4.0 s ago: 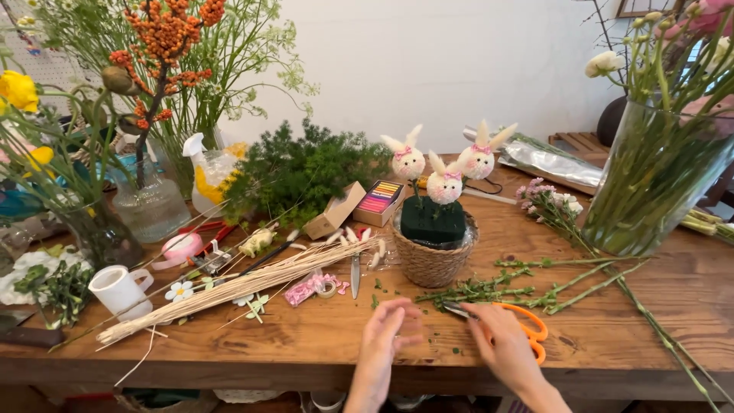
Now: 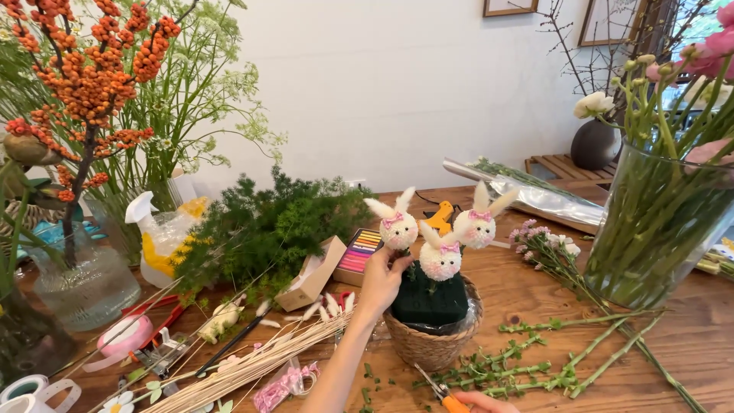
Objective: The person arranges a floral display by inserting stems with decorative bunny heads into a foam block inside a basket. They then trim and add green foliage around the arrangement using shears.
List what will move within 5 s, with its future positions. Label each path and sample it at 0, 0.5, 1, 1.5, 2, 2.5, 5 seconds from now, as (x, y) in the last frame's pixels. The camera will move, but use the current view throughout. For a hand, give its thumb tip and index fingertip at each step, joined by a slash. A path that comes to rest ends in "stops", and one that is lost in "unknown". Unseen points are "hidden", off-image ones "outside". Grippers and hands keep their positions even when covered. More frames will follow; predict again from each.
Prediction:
white bunny-head flower stem with pink bow: (398, 231) (397, 223) (281, 245) (303, 315) (339, 241) (399, 218) (406, 242)
left hand: (412, 256)/(414, 251) (411, 250)/(410, 244) (322, 261)/(328, 261) (339, 328)/(348, 338) (367, 264)/(370, 257) (406, 245)/(406, 239) (418, 269)/(413, 265)

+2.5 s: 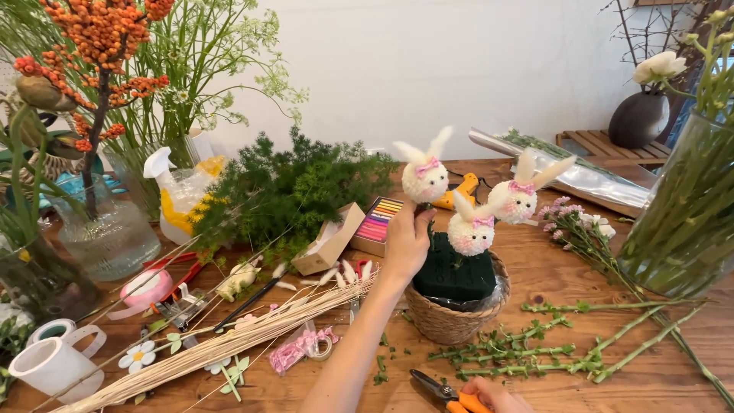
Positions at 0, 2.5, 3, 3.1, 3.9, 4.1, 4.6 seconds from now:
white bunny-head flower stem with pink bow: (425, 180) (430, 207) (428, 204) (426, 206) (436, 207) stops
orange-handled shears: (461, 403) hidden hidden hidden outside stops
left hand: (430, 209)/(430, 204) (440, 236)/(435, 232) (441, 234)/(432, 231) (443, 234)/(431, 230) (440, 273)/(442, 266) (453, 272)/(453, 267) (470, 269)/(461, 258)

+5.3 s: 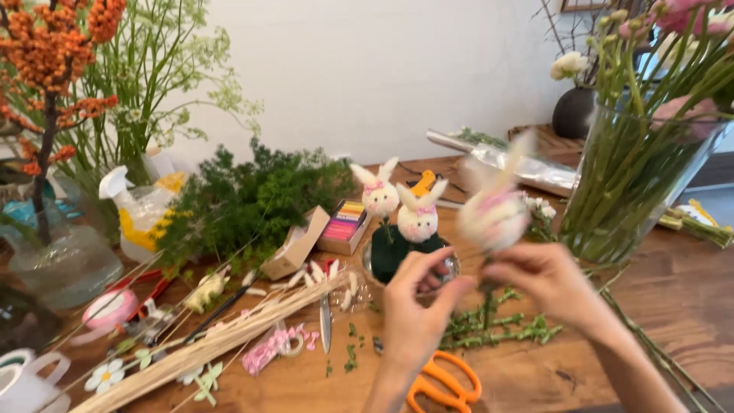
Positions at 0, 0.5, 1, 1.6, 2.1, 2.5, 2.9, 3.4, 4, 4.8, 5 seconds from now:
white bunny-head flower stem with pink bow: (493, 219) (257, 318) (253, 332) (280, 319) (286, 300) (294, 334) (305, 333) (311, 302) (322, 303) (366, 287) (362, 290)
orange-handled shears: (436, 381) (413, 392) (386, 402) (412, 381) (418, 389) (417, 394) (419, 399) (437, 395) (440, 393) (430, 392) (430, 392)
left hand: (472, 280)/(458, 250) (298, 315)/(309, 322) (292, 323)/(299, 323) (317, 317)/(326, 321) (323, 302)/(330, 306) (334, 325)/(342, 324) (339, 328)/(348, 333) (344, 312)/(349, 315) (351, 312)/(353, 323) (395, 311)/(397, 326) (385, 312)/(391, 333)
right hand: (487, 276)/(479, 273) (429, 407)/(417, 358) (386, 362)/(374, 399) (396, 377)/(416, 375) (411, 380)/(414, 395) (417, 356)/(407, 412) (410, 361)/(401, 406) (428, 376)/outside (423, 386)/outside (417, 361)/(406, 358) (404, 375)/(399, 377)

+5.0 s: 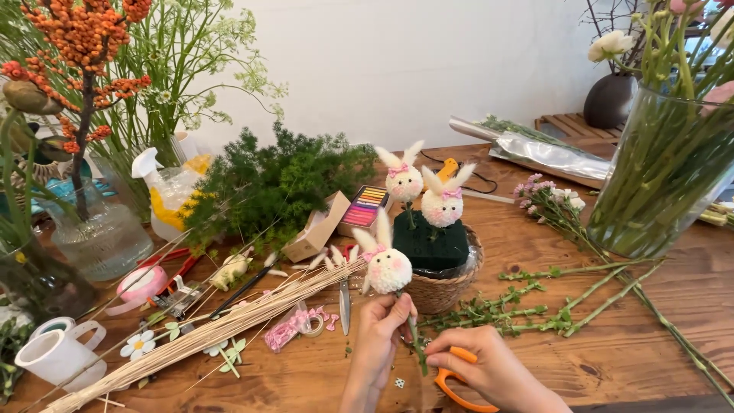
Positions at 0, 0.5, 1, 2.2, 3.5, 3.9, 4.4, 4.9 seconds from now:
white bunny-head flower stem with pink bow: (389, 271) (342, 274) (327, 287) (455, 286) (489, 166) (481, 166) (477, 175) (478, 183)
orange-handled shears: (454, 376) (451, 363) (457, 371) (455, 356) stops
left hand: (410, 295)/(416, 316) (369, 296)/(376, 302) (354, 297)/(361, 301) (464, 303)/(468, 301) (430, 295)/(439, 293) (426, 295)/(436, 293) (424, 301)/(434, 296) (413, 297)/(422, 293)
right hand: (428, 357)/(423, 359) (455, 382)/(457, 352) (432, 388)/(439, 360) (454, 327)/(441, 314) (467, 209)/(465, 204) (465, 209)/(463, 203) (460, 217)/(459, 208) (459, 224)/(458, 223)

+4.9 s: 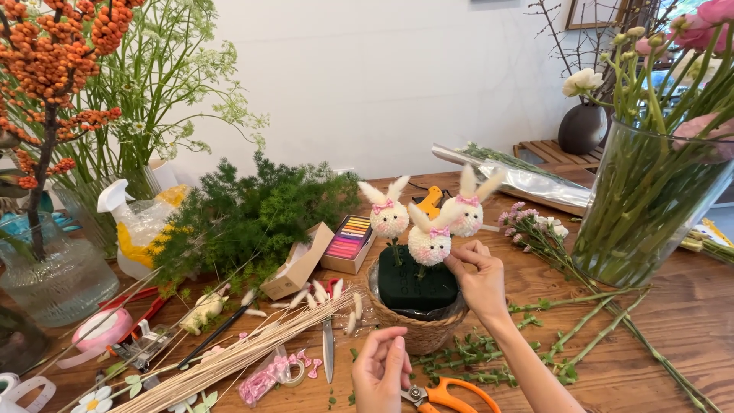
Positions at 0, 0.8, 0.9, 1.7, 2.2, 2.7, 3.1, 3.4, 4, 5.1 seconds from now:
left hand: (400, 339)/(409, 334) (429, 275)/(413, 266) (437, 273)/(418, 265) (440, 272)/(419, 272) (435, 265)/(419, 273) (421, 270)/(418, 276) (418, 278)/(417, 280) (419, 278)/(418, 282) (421, 272)/(414, 268) (432, 347)/(366, 300)
right hand: (445, 258)/(443, 256) (444, 259)/(442, 268) (445, 258)/(443, 268) (445, 262)/(442, 256) (443, 267)/(449, 258) (420, 274)/(424, 272) (420, 274)/(419, 275) (419, 275)/(419, 273) (489, 297)/(481, 295) (465, 262)/(470, 246)

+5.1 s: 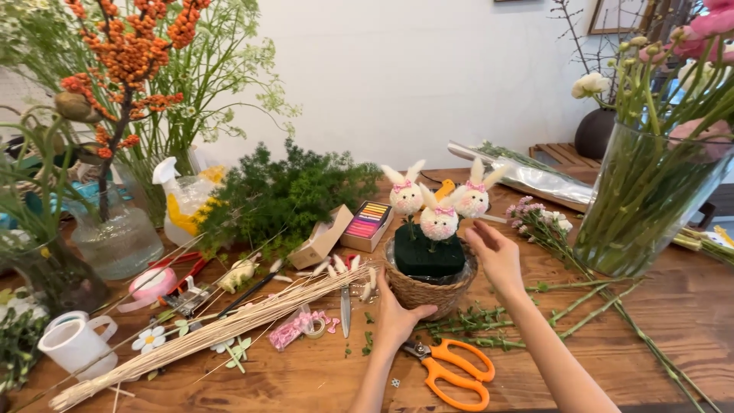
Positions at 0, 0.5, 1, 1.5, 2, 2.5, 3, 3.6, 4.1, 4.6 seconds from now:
left hand: (436, 303)/(382, 264) (404, 295)/(366, 261) (577, 314)/(584, 306) (402, 281)/(406, 275) (417, 232)/(406, 227) (416, 233)/(407, 230) (392, 235)/(383, 224) (245, 231)/(253, 225) (217, 182)/(219, 179) (252, 185)/(246, 171)
right hand: (468, 232)/(474, 222) (512, 244)/(507, 239) unknown

